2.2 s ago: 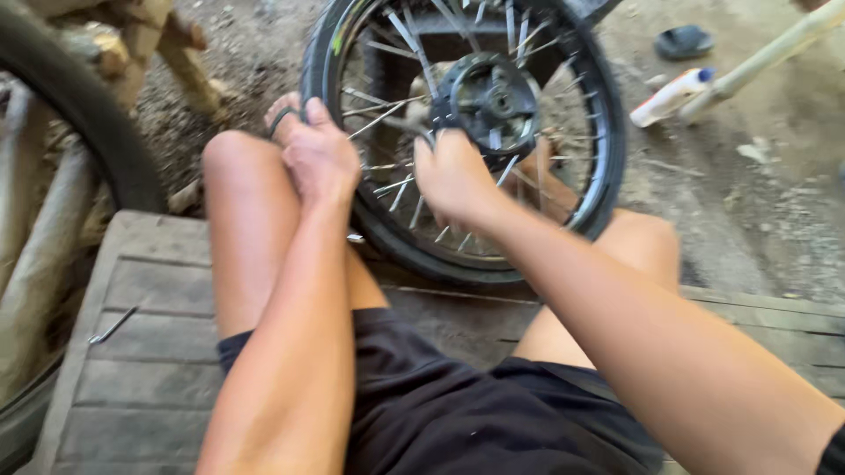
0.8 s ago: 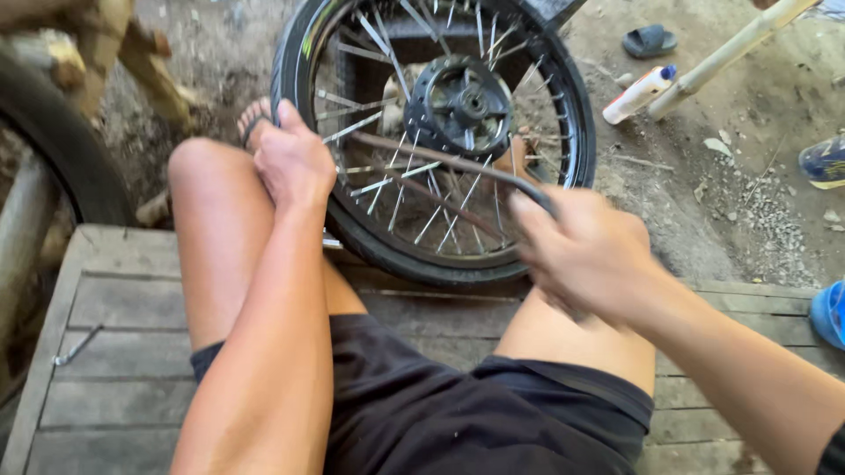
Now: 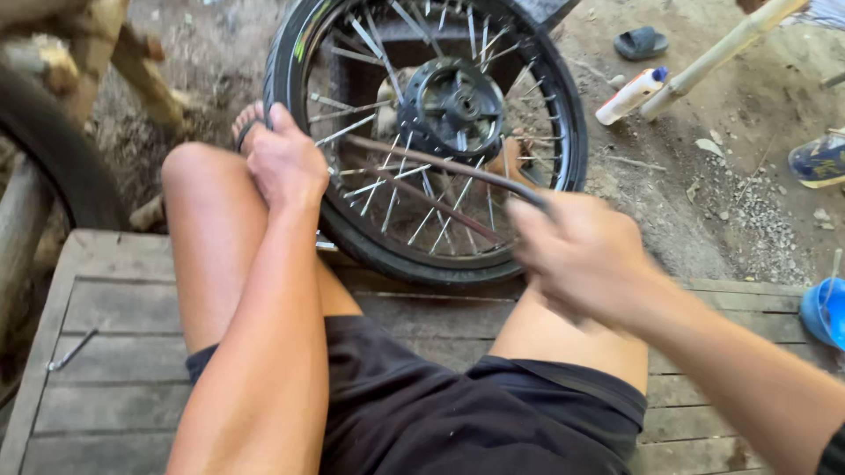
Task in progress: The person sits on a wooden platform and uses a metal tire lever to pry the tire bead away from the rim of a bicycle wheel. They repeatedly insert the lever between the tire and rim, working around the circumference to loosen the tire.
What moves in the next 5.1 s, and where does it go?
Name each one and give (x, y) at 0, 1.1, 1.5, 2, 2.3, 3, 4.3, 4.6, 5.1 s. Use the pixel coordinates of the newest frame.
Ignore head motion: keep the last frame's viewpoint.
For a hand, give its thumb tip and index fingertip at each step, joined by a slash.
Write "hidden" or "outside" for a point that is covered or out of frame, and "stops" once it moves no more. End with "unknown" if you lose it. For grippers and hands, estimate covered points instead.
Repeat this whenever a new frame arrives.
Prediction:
rusty hacksaw with black wrapped handle: (462, 194) (382, 145) (496, 217) (400, 141) (492, 219) (471, 196) (469, 188) (496, 216) (420, 183)
left hand: (277, 111)/(263, 115) (269, 109)/(258, 114) (286, 109)/(282, 121) (273, 104)/(260, 107) (285, 109)/(274, 120) (284, 106)/(280, 115) (280, 102)/(273, 112) (282, 112)/(278, 136) (277, 109)/(266, 124)
right hand: (505, 207)/(518, 245) (381, 139)/(399, 185) (557, 227)/(563, 263) (404, 147)/(415, 194) (552, 229)/(565, 265) (530, 220)/(545, 257) (514, 198)/(531, 239) (547, 242)/(562, 285) (443, 182)/(451, 218)

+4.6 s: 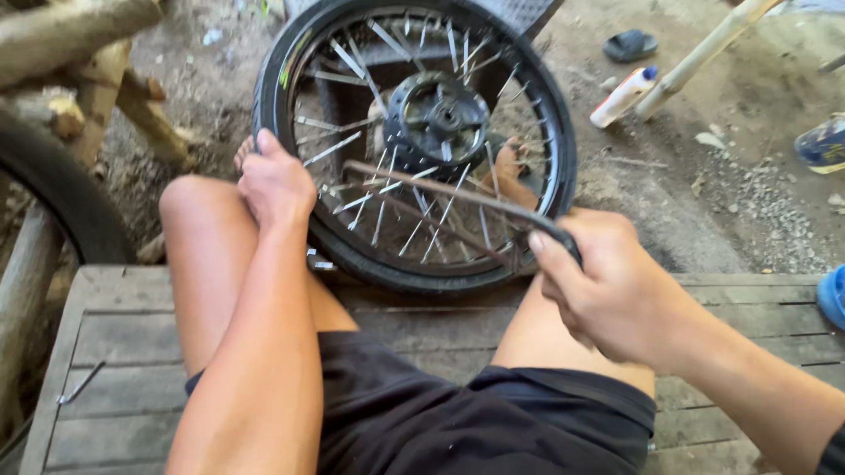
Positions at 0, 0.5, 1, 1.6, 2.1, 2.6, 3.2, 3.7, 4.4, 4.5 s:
rusty hacksaw with black wrapped handle: (469, 218) (394, 191) (511, 173) (538, 101) (522, 108) (514, 109) (468, 113) (463, 118) stops
left hand: (265, 132)/(265, 156) (260, 130)/(253, 145) (270, 130)/(252, 148) (439, 77)/(448, 82) (440, 76)/(462, 68) (438, 73)/(456, 59) (360, 69)/(395, 59) (358, 75)/(392, 72) (344, 42)/(397, 79) (343, 42)/(393, 74)
right hand: (520, 240)/(539, 283) (417, 188)/(428, 224) (585, 193)/(582, 227) (631, 169)/(600, 194) (610, 183)/(579, 205) (602, 187)/(571, 210) (561, 184)/(531, 210) (552, 188)/(524, 214) (548, 192)/(519, 217) unknown

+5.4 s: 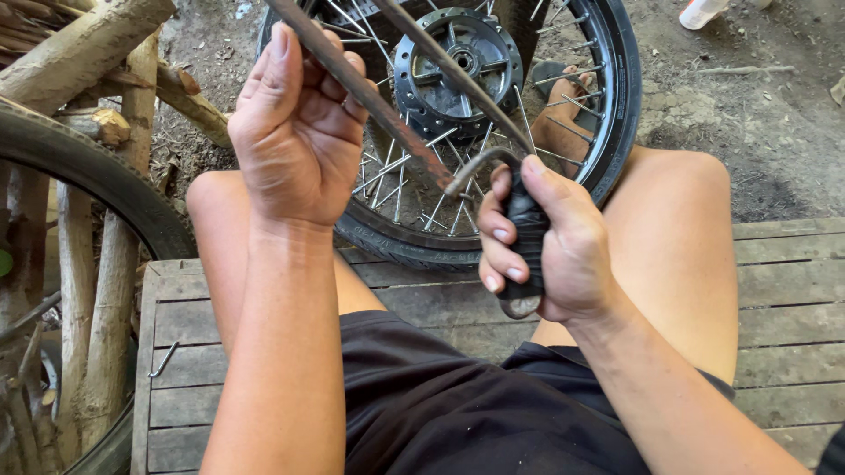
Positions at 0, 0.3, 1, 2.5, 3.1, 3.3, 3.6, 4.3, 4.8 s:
rusty hacksaw with black wrapped handle: (416, 86) (381, 84) (361, 84) (489, 147) (477, 215) (441, 197) (404, 159) (399, 148) (393, 150)
left hand: (267, 39)/(306, 47) (261, 60)/(267, 31) (313, 105)/(274, 42) (253, 133)/(235, 131) (279, 129)/(297, 156) (278, 131)/(294, 160) (276, 131)/(291, 157) (284, 124)/(289, 156) (282, 126)/(287, 156)
right hand: (543, 160)/(502, 192) (508, 145)/(467, 173) (486, 130)/(442, 160) (571, 217)/(569, 242) (540, 285)/(542, 285) (480, 242)/(488, 244) (423, 187)/(442, 198) (416, 161)/(432, 171) (412, 167)/(433, 179)

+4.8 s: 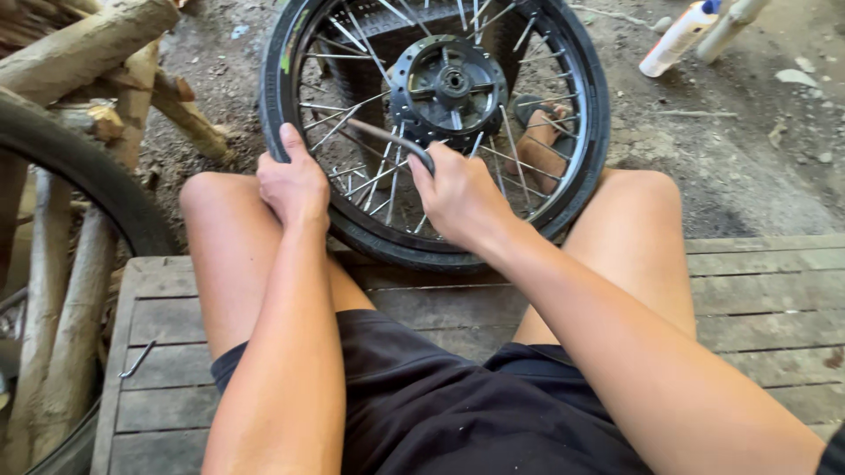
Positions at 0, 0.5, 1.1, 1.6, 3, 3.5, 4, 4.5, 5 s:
rusty hacksaw with black wrapped handle: (393, 144) (413, 155) (395, 139) (390, 140) (406, 152) (416, 156) (379, 133) (432, 162) (432, 170)
left hand: (286, 123)/(286, 154) (289, 126)/(284, 154) (288, 123)/(285, 153) (286, 122)/(271, 146) (283, 122)/(270, 142) (287, 120)/(277, 142) (284, 120)/(270, 139) (287, 122)/(277, 145) (285, 119)/(282, 145)
right hand: (411, 160)/(428, 174) (442, 181)/(459, 197) (407, 155)/(420, 169) (406, 157)/(423, 172) (441, 187)/(456, 199) (456, 196)/(472, 211) (386, 145)/(404, 158) (482, 201)/(502, 218) (486, 212)/(504, 226)

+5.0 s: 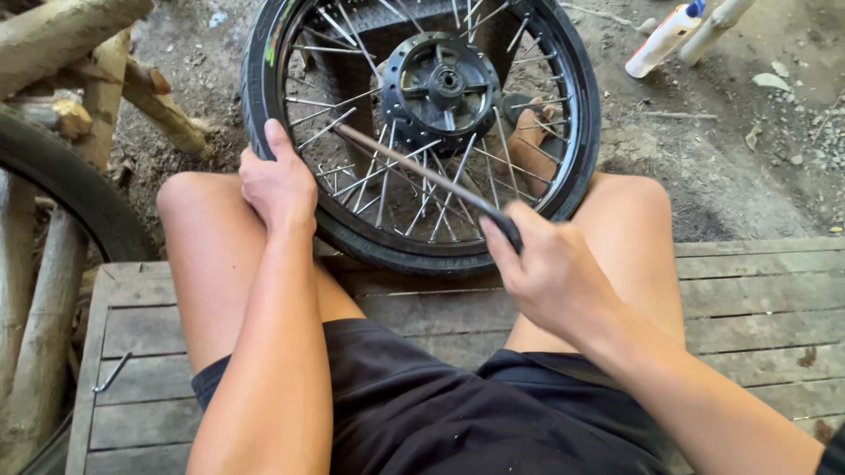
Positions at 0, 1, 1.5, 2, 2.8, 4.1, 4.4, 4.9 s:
rusty hacksaw with black wrapped handle: (429, 179) (382, 142) (433, 185) (381, 145) (454, 100) (448, 95) (443, 98) (428, 100)
left hand: (271, 119)/(267, 146) (272, 120)/(252, 137) (269, 123)/(255, 138) (276, 127)/(258, 139) (324, 79)/(352, 80) (338, 45)/(367, 56) (324, 41)/(367, 61) (290, 45)/(357, 79)
right hand: (485, 224)/(503, 237) (396, 156)/(414, 171) (492, 237)/(502, 248) (401, 165)/(419, 177) (565, 168)/(538, 200) (559, 160)/(528, 192) (558, 165)/(526, 195) (559, 174)/(528, 204)

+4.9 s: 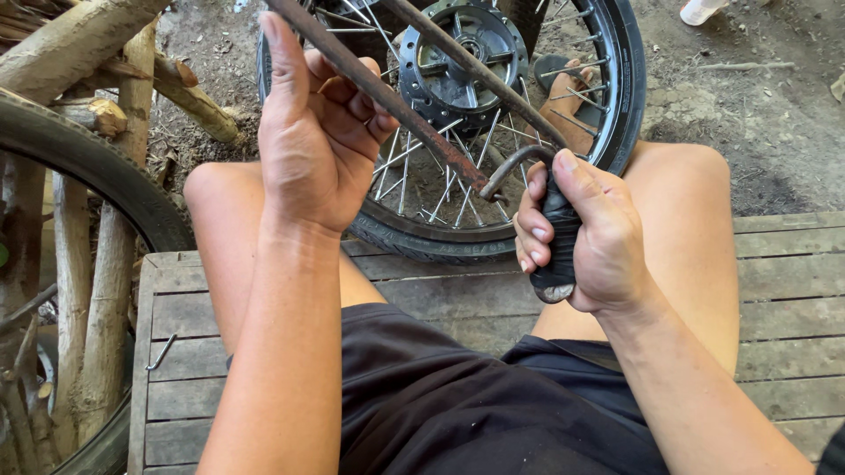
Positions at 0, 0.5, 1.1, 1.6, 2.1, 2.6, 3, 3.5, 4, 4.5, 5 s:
rusty hacksaw with black wrapped handle: (422, 82) (410, 82) (397, 79) (378, 85) (361, 81) (368, 82) (371, 81) (378, 81) (386, 79) (405, 99) (537, 211)
left hand: (262, 36)/(340, 66) (229, 26)/(331, 87) (215, 37)/(324, 101) (206, 55)/(301, 99) (256, 80)/(305, 72) (301, 93)/(333, 86) (310, 95)/(336, 91) (294, 77)/(312, 75) (301, 63)/(316, 57) (296, 57)/(312, 62) (260, 101)/(230, 99)
right hand: (574, 157)/(540, 191) (569, 158)/(537, 194) (563, 161)/(532, 196) (527, 155)/(494, 192) (497, 135)/(465, 174) (492, 128)/(461, 167) (493, 129)/(462, 168) (502, 133)/(473, 169) (513, 137)/(486, 174) (528, 151)/(502, 187) (636, 271)/(622, 310)

